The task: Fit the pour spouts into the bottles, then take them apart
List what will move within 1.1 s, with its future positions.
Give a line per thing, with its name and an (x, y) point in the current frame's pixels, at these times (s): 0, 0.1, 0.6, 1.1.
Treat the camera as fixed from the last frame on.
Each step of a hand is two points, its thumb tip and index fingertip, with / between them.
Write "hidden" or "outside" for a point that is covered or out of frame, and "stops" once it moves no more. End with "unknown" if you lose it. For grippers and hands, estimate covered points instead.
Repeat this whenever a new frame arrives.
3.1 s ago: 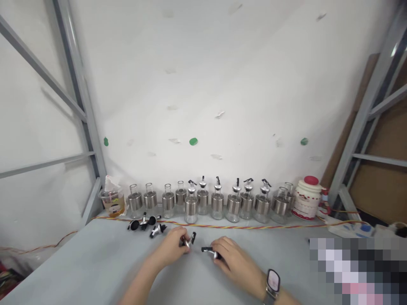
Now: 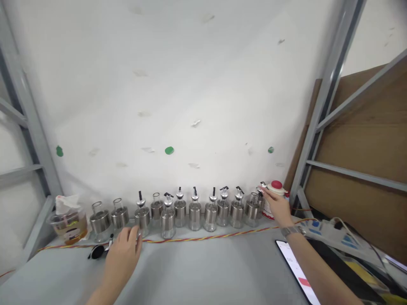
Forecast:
black and silver pour spout: (264, 188) (259, 187) (255, 187) (254, 193)
black and silver pour spout: (129, 243) (129, 242) (131, 247) (135, 255)
left hand: (140, 236)/(139, 230) (137, 252)/(134, 242) (131, 257)/(137, 253) (137, 256)/(141, 250)
right hand: (263, 191)/(261, 186) (258, 190)/(256, 186) (256, 191)/(252, 188) (253, 197)/(251, 192)

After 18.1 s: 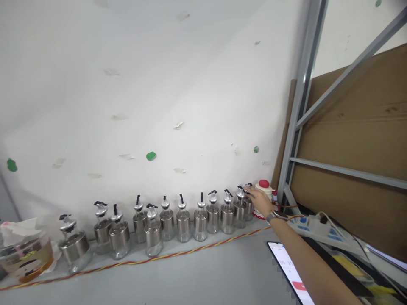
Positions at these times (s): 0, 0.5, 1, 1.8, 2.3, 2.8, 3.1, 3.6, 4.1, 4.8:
black and silver pour spout: (151, 212) (151, 212) (151, 212) (152, 211) (151, 207) (162, 260) (151, 273) (154, 263) stops
right hand: (247, 194)/(242, 187) (256, 193)/(250, 188) (191, 281)/(178, 287) (181, 304)/outside outside (184, 304)/outside (183, 304)/outside (184, 304)/outside outside outside

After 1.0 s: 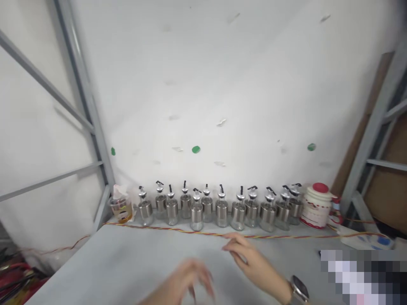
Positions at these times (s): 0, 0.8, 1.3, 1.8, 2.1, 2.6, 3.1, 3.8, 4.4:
black and silver pour spout: (197, 195) (196, 194) (195, 190) (205, 233) (197, 239) (199, 233) stops
left hand: (189, 276)/(192, 263) (199, 193)/(198, 191) (200, 192)/(197, 187) (209, 237)/(208, 230) (201, 248)/(200, 228) (174, 192)/(171, 189) (179, 193)/(176, 190) (178, 193)/(174, 188) (173, 190)/(170, 185)
right hand: (234, 251)/(223, 252) (223, 268)/(212, 267) (226, 269)/(215, 268) (226, 268)/(214, 267) (225, 268)/(214, 268) (226, 269)/(214, 269) (225, 269)/(214, 271) (225, 271)/(214, 271) (217, 196)/(224, 190)

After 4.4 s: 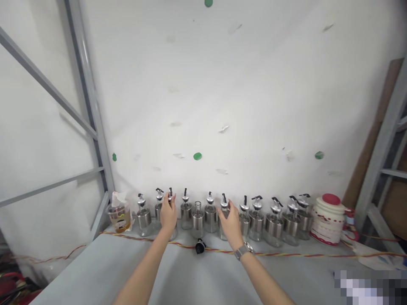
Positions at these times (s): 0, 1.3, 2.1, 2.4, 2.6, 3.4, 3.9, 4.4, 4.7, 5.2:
black and silver pour spout: (170, 197) (187, 257) (189, 252) (187, 247) (188, 247) (188, 249) (188, 247) stops
black and silver pour spout: (225, 202) (225, 198) (215, 254) stops
black and silver pour spout: (244, 205) (244, 205) (244, 205) (244, 204) (242, 204) (213, 240) stops
left hand: (173, 199)/(170, 193) (187, 262)/(186, 249) (188, 257)/(188, 245) stops
right hand: (219, 207)/(227, 200) (221, 197)/(224, 196) (241, 209)/(249, 202) (240, 202)/(241, 202) (239, 201)/(243, 204) (242, 232)/(249, 218) (254, 202)/(255, 201) (249, 201)/(255, 203) (252, 199)/(256, 201) (253, 197)/(256, 199)

